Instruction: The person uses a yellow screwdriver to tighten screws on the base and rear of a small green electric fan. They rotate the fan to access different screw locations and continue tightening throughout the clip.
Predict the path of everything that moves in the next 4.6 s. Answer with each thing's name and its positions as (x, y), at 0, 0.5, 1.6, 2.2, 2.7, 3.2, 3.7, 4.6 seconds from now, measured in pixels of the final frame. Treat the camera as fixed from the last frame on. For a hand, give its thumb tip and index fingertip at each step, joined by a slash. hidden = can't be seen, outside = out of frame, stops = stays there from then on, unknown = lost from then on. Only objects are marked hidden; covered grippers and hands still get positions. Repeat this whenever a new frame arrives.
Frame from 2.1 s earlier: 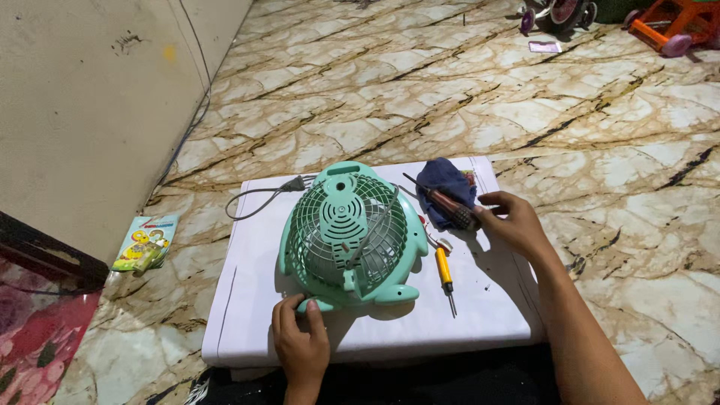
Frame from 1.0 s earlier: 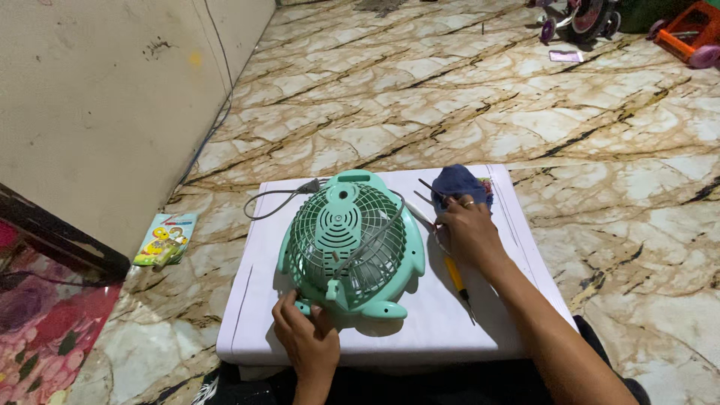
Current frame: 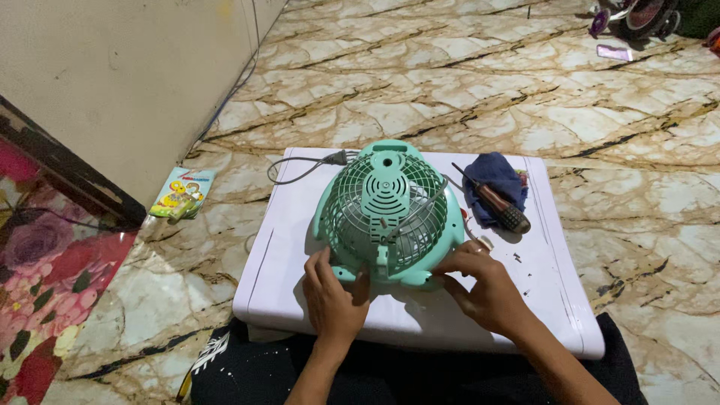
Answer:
yellow screwdriver: (490, 263) (490, 263) (476, 250) (444, 259) (441, 265) stops
left hand: (372, 270)/(328, 249) (371, 277)/(331, 255) (423, 295)/(419, 269) (420, 295)/(418, 269) (422, 293)/(418, 268) (418, 296)/(420, 269) (420, 295)/(419, 267) (459, 283)/(438, 260)
right hand: (443, 285)/(435, 272) (434, 281)/(429, 273) (470, 254)/(483, 241) (447, 265)/(454, 236) (442, 274)/(445, 246) (438, 277)/(439, 250) (435, 281)/(432, 254) (440, 281)/(444, 268)

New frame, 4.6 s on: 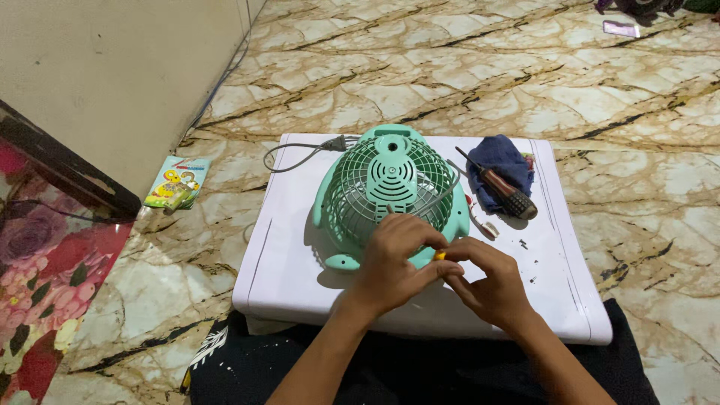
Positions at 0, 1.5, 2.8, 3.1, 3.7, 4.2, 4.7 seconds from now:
left hand: (462, 272)/(440, 249) (444, 260)/(441, 237) (444, 264)/(432, 252) (445, 260)/(433, 257) (426, 258)/(441, 247) (438, 259)/(437, 252) (415, 256)/(445, 226)
right hand: (442, 270)/(445, 257) (436, 265)/(437, 248) (438, 260)/(455, 257) (434, 261)/(457, 258) (439, 269)/(441, 248) (430, 258)/(457, 258) (444, 266)/(434, 246)

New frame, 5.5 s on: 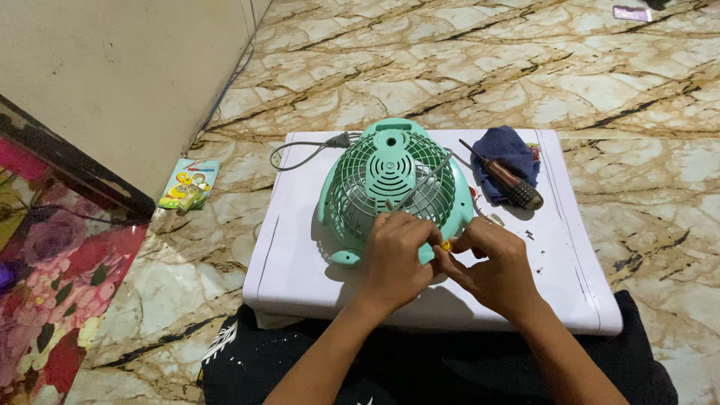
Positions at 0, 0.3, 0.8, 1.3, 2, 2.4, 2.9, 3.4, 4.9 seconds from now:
left hand: (434, 254)/(434, 245) (438, 256)/(433, 249) (428, 255)/(442, 234) (436, 258)/(442, 241) (436, 256)/(439, 245) (423, 247)/(434, 242) (430, 259)/(438, 242) (445, 264)/(436, 247) (441, 257)/(437, 247)
right hand: (435, 252)/(456, 249) (444, 255)/(443, 236) (443, 261)/(447, 246) (438, 260)/(438, 243) (432, 262)/(447, 247) (443, 259)/(431, 238) (443, 263)/(436, 246) (431, 256)/(461, 258) (433, 249)/(450, 248)

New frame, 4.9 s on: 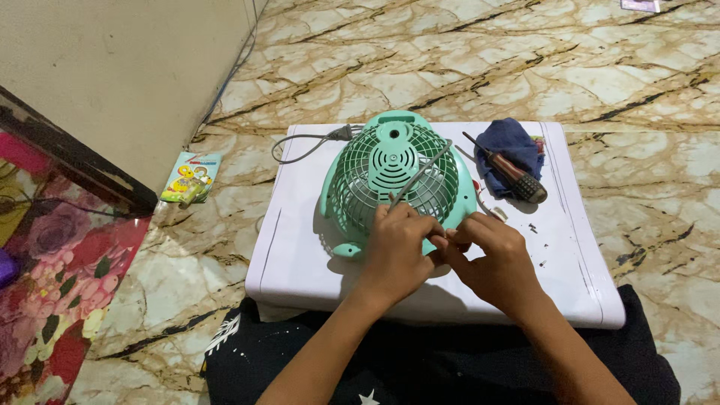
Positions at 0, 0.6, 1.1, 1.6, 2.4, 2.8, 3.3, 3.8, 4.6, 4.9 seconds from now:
right hand: (436, 242)/(453, 241) (435, 248)/(453, 239) (447, 246)/(447, 231) (438, 247)/(450, 238) (436, 246)/(463, 241) (445, 244)/(444, 223) (444, 242)/(442, 230) (436, 242)/(463, 243) (439, 246)/(460, 245) (437, 245)/(471, 248)

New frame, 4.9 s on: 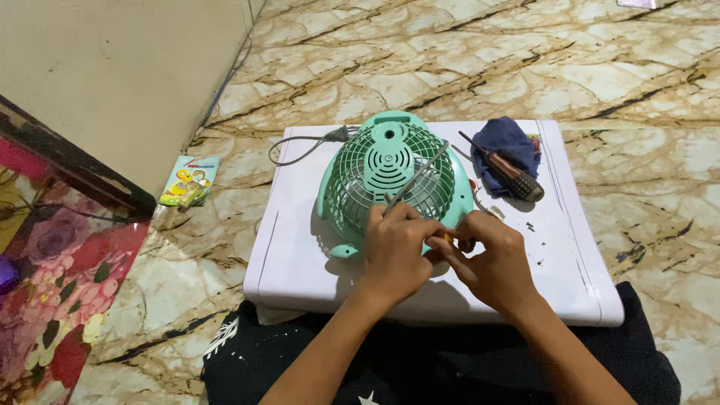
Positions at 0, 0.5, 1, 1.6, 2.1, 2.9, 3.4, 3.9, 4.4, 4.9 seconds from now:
yellow screwdriver: (447, 237) (441, 234) (547, 224) (590, 249) (572, 256) (375, 240) (330, 238) (330, 235) (323, 246) (323, 243)
left hand: (444, 250)/(447, 236) (429, 238)/(441, 232) (455, 264)/(444, 218) (543, 260)/(536, 254) (403, 288)/(404, 278) (338, 260)/(342, 251) (333, 261)/(335, 248) (335, 259)/(337, 247) stops
right hand: (433, 243)/(467, 245) (427, 242)/(458, 240) (573, 203)/(581, 203) (632, 221)/(620, 223) (606, 225)/(594, 231) (389, 242)/(391, 224) (334, 233)/(327, 217) (337, 229)/(328, 212) (328, 246)/(317, 231) (319, 242)/(316, 229)

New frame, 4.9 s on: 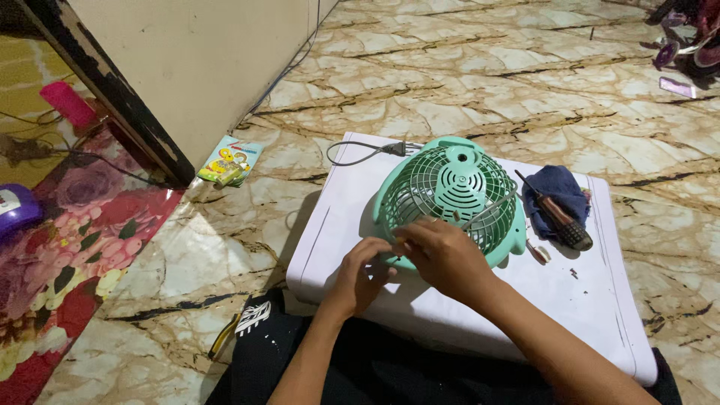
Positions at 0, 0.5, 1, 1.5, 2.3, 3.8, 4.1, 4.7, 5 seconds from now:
left hand: (394, 268)/(394, 251) (400, 264)/(396, 244) (388, 243)/(409, 245) (400, 254)/(402, 246) (407, 250)/(404, 247) (405, 261)/(401, 242) (408, 261)/(402, 242) (403, 250)/(405, 241) (402, 247)/(407, 243)
right hand: (396, 244)/(395, 231) (391, 252)/(413, 247) (405, 254)/(391, 236) (399, 249)/(410, 244) (393, 252)/(413, 241) (403, 252)/(391, 239) (398, 252)/(399, 245) stops

